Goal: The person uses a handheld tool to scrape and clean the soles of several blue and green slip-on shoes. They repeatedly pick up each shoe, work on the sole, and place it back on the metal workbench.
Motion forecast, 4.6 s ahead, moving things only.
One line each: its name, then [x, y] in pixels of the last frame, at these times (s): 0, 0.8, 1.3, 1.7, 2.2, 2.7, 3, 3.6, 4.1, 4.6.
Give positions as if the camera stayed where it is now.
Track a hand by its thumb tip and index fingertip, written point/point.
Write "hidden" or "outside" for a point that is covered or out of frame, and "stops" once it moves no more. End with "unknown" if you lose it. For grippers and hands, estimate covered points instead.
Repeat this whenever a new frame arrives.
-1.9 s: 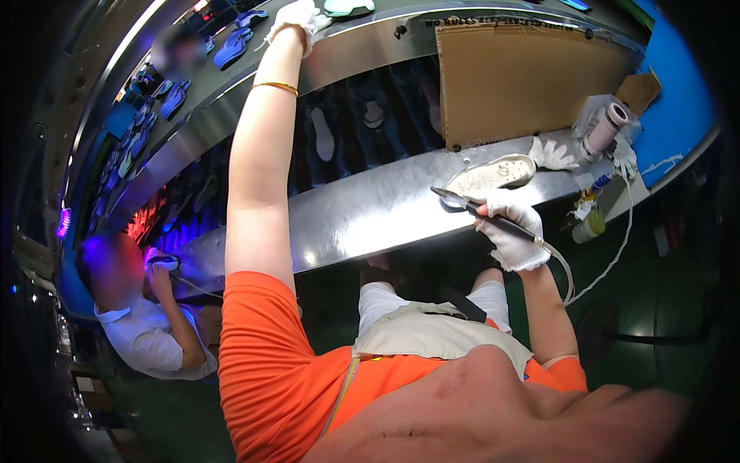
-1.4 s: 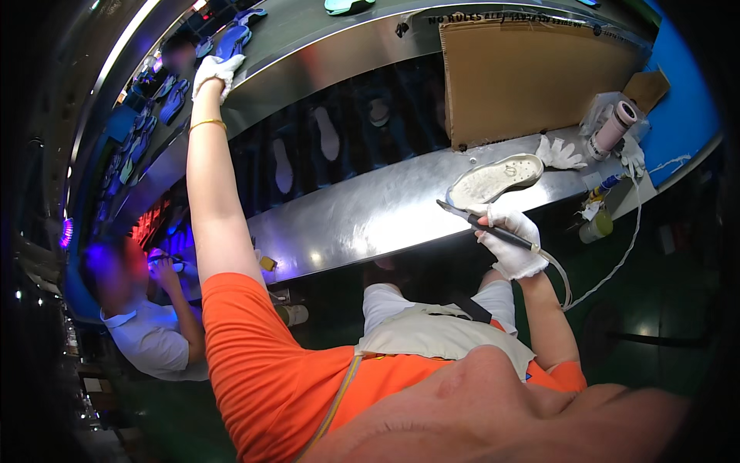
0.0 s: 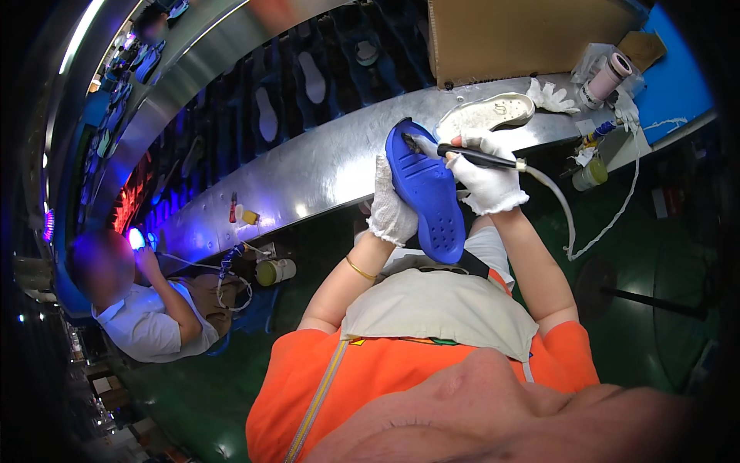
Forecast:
black-handled brush tool with hose: [465, 154] [453, 167] [449, 187] [447, 224] [458, 205] [452, 201] [456, 192] [455, 190] [462, 169] [472, 161]
blue shoe sole: [425, 191] [423, 186] [416, 190] [414, 198] [405, 168] [380, 134] [383, 123] [416, 133] [410, 138] [369, 133]
left hand: [367, 153]/[422, 142] [375, 160]/[414, 143] [364, 155]/[408, 147] [360, 157]/[426, 155] [348, 161]/[425, 147] [316, 145]/[398, 106] [317, 137]/[404, 101] [391, 97]/[429, 116] [400, 90]/[428, 117] [324, 95]/[378, 92]
right hand: [451, 160]/[453, 147] [436, 162]/[440, 151] [436, 194]/[439, 184] [439, 227]/[443, 218] [442, 212]/[448, 205] [440, 202]/[446, 194] [443, 203]/[446, 190] [445, 204]/[443, 193] [450, 183]/[450, 174] [463, 171]/[464, 157]

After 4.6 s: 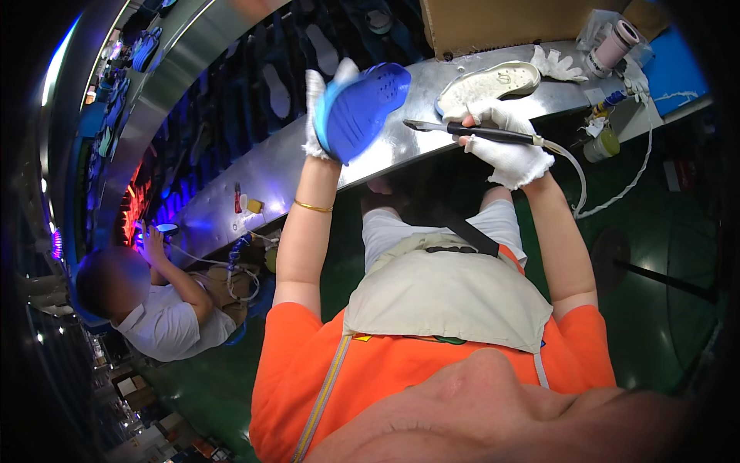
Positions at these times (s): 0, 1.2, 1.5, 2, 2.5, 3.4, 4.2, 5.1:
black-handled brush tool with hose: [474, 132] [447, 167] [451, 162] [470, 139] [452, 173] [464, 169] [458, 166] [453, 186]
blue shoe sole: [362, 110] [403, 130] [400, 129] [410, 113] [394, 95] [402, 88] [442, 109] [421, 100]
left hand: [314, 75]/[370, 67] [357, 114]/[403, 98] [346, 111]/[401, 96] [356, 122]/[414, 101] [341, 117]/[396, 88] [344, 90]/[402, 73] [408, 82]/[439, 96] [377, 89]/[436, 89]
right hand: [465, 144]/[465, 129] [438, 169]/[439, 159] [440, 174]/[442, 163] [453, 149]/[454, 137] [438, 181]/[438, 169] [454, 181]/[455, 168] [449, 181]/[443, 169] [446, 190]/[445, 180]

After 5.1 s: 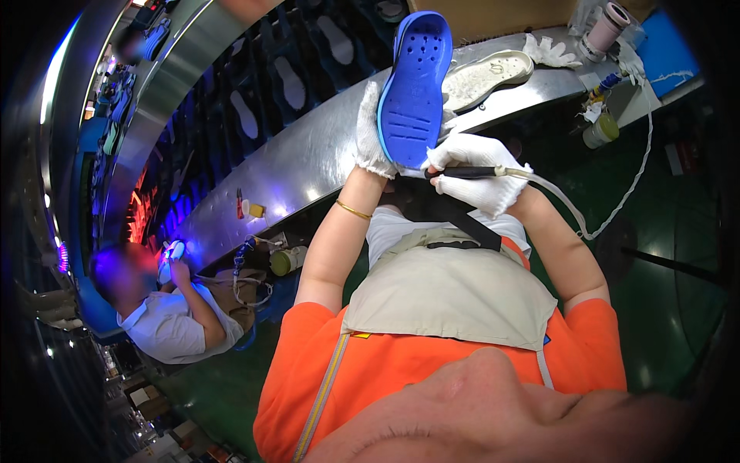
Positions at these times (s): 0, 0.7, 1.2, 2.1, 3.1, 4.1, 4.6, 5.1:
black-handled brush tool with hose: [451, 172] [448, 134] [458, 109] [470, 125] [459, 128] [482, 126] [433, 133] [458, 116]
blue shoe sole: [415, 93] [414, 112] [416, 117] [375, 81] hidden hidden hidden hidden
blue shoe sole: [155, 42] [155, 42] [155, 42] [155, 42] [173, 14] [334, 131] [408, 164] [413, 158]
left hand: [372, 85]/[430, 81] [376, 114]/[415, 101] [381, 121]/[424, 104] [324, 77]/[383, 67] [183, 19]/[167, 34] [283, 115]/[359, 81] [345, 122]/[402, 105] [354, 132]/[402, 107]
right hand: [444, 177]/[442, 167] [435, 138]/[434, 127] [443, 104]/[442, 98] [471, 123]/[465, 116] [459, 138]/[455, 127] [471, 131]/[472, 115] [435, 142]/[430, 132] [438, 125]/[442, 110]

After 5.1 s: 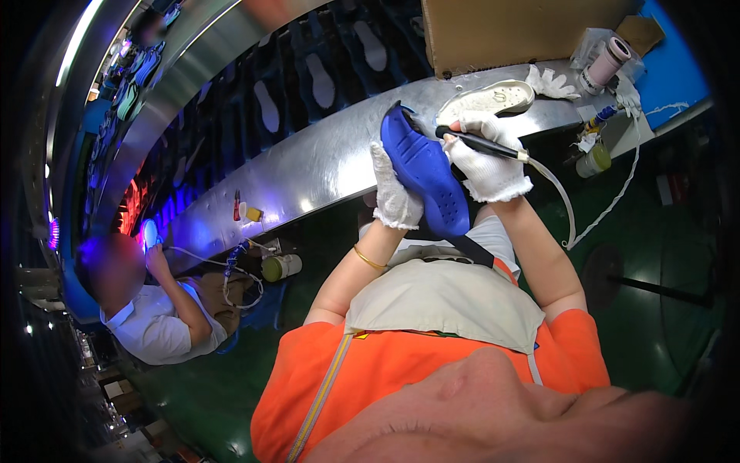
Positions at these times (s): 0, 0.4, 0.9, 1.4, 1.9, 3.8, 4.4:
black-handled brush tool with hose: [466, 139] [463, 147] [446, 197] [470, 203] [447, 196] [463, 150] [472, 149]
blue shoe sole: [425, 172] [426, 174] [414, 177] [424, 188] [384, 138] [410, 130] [395, 155]
left hand: [369, 144]/[414, 125] [374, 145]/[411, 128] [362, 140]/[410, 133] [377, 169]/[438, 168] [333, 145]/[410, 113] [405, 87]/[430, 110] [366, 123]/[410, 124]
right hand: [447, 145]/[452, 132] [441, 155]/[445, 141] [437, 197]/[437, 187] [455, 208]/[458, 200] [436, 198]/[441, 191] [449, 164]/[448, 156] [460, 154]/[460, 143]

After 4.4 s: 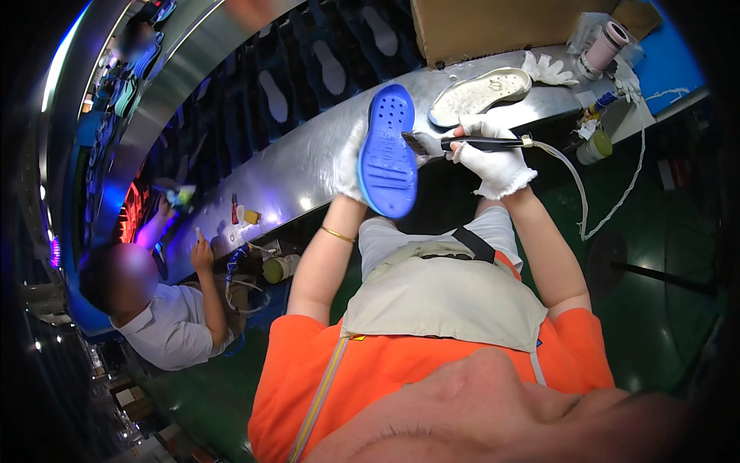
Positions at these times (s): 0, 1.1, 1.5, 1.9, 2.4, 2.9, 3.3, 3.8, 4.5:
black-handled brush tool with hose: [467, 142] [442, 175] [444, 177] [459, 162] [453, 169] [451, 185] [455, 167] [451, 170] [479, 160]
blue shoe sole: [388, 150] [400, 136] [390, 130] [407, 111] [390, 100] [397, 95] [405, 96] [436, 111] [439, 145]
left hand: [357, 120]/[403, 119] [361, 124]/[406, 111] [343, 119]/[392, 101] [352, 125]/[415, 104] [337, 119]/[392, 89] [342, 101]/[403, 84] [346, 93]/[418, 84] [393, 85]/[431, 95] [424, 112]/[447, 127]
right hand: [455, 148]/[454, 136] [431, 179]/[431, 166] [428, 188]/[428, 178] [443, 170]/[446, 158] [440, 178]/[438, 167] [438, 196]/[439, 187] [444, 177]/[441, 165] [441, 184]/[437, 169] [475, 176]/[463, 167]

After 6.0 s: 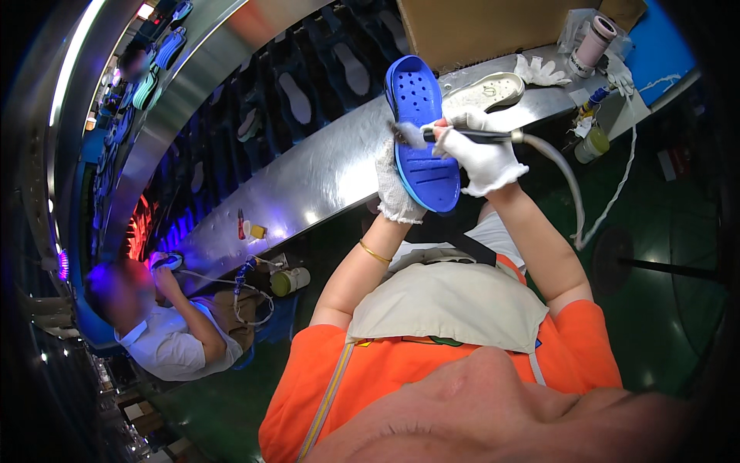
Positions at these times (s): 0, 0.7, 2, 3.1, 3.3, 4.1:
black-handled brush tool with hose: [454, 135] [471, 122] [474, 148] [472, 150] [466, 146] [442, 157]
blue shoe sole: [421, 135] [412, 136] outside hidden hidden hidden
blue shoe sole: [169, 49] [169, 49] [178, 37] [399, 184] [420, 193] [426, 183]
left hand: [391, 137]/[426, 118] [376, 136]/[418, 126] [195, 35]/[171, 51] [350, 142]/[406, 129] [358, 157]/[420, 135] [368, 161]/[413, 138]
right hand: [441, 131]/[441, 126] [461, 132]/[461, 122] [465, 159]/[467, 146] [462, 156]/[460, 140] [454, 152]/[454, 139] [427, 158]/[429, 147]

